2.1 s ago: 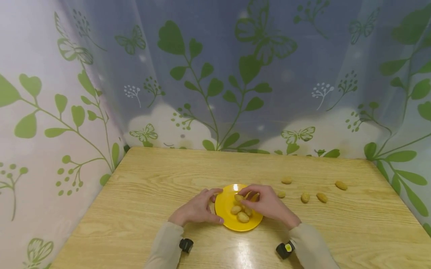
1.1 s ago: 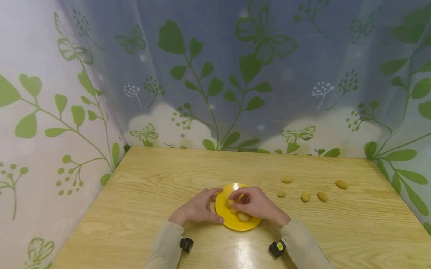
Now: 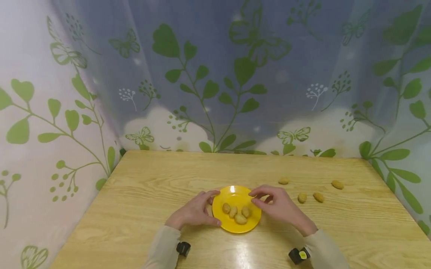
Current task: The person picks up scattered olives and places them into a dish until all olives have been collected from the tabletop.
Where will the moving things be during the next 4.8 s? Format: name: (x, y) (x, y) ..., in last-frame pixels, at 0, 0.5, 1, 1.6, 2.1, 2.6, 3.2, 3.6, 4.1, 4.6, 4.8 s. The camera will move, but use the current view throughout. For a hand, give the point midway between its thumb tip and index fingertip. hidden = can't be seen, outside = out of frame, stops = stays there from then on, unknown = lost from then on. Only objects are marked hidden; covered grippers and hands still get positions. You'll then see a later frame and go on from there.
yellow-green olive: hidden (272, 212) (272, 212) (272, 212) (272, 212) (273, 212) (274, 212) (274, 206) (260, 198) (249, 196) (244, 196)
right hand: (249, 194) (271, 194) (271, 203) (269, 205) (269, 207) (269, 207) (270, 208) (270, 202) (258, 195) (247, 193) (243, 193)

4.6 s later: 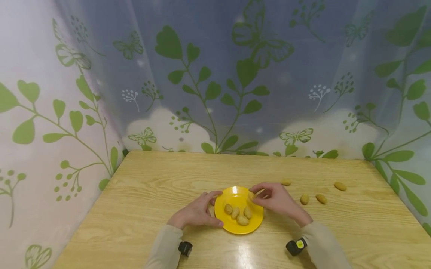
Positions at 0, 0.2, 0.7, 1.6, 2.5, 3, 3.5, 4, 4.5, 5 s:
yellow-green olive: (251, 197) (246, 196) (237, 197) (230, 201) stops
right hand: (249, 194) (245, 194) (236, 195) (235, 199) (257, 198) (270, 196) (276, 194) stops

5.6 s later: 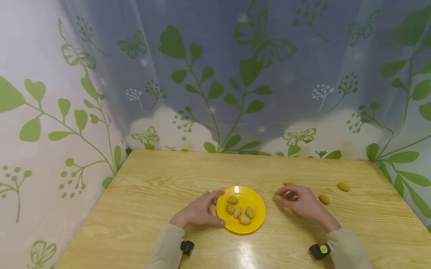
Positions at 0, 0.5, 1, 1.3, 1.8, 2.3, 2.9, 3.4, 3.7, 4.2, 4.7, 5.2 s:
small yellow-green olive: (277, 197) (266, 198) (254, 198) (248, 199) (244, 202) (243, 204) stops
right hand: (275, 195) (264, 195) (252, 196) (247, 197) (244, 200) (242, 202) (247, 200) (260, 195) (271, 191) (289, 187) (306, 185) (323, 184)

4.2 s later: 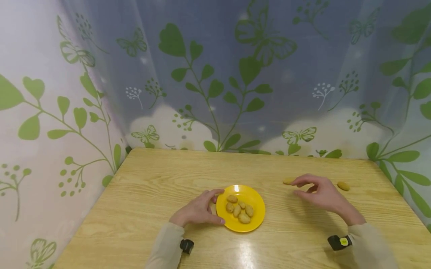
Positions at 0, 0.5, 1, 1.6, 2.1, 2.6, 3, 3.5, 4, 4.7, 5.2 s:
yellow-green olive: (343, 185) (343, 185) (343, 185) (343, 185) (342, 185) (343, 188) (344, 190) (339, 191) (330, 193) (315, 187) (305, 190)
right hand: (289, 186) (306, 184) (323, 183) (334, 181) (334, 183) (334, 186) (335, 188) (330, 189) (323, 189) (310, 186) (301, 188)

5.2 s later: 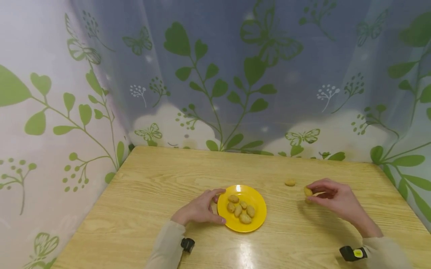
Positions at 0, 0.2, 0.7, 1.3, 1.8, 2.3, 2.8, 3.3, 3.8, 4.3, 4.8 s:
yellow-green olive: (308, 192) (302, 194) (287, 196) (267, 198) (256, 195) (247, 194) (242, 194) (240, 196) stops
right hand: (304, 190) (298, 192) (283, 195) (264, 196) (253, 195) (245, 194) (240, 193) (238, 195) (238, 195) (246, 194) (257, 193)

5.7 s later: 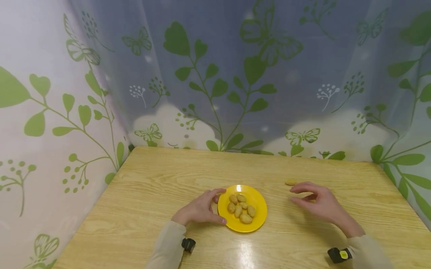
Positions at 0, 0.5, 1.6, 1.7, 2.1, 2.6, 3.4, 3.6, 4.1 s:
right hand: (287, 192) (305, 192) (320, 195) (321, 195) (319, 195) (319, 196) stops

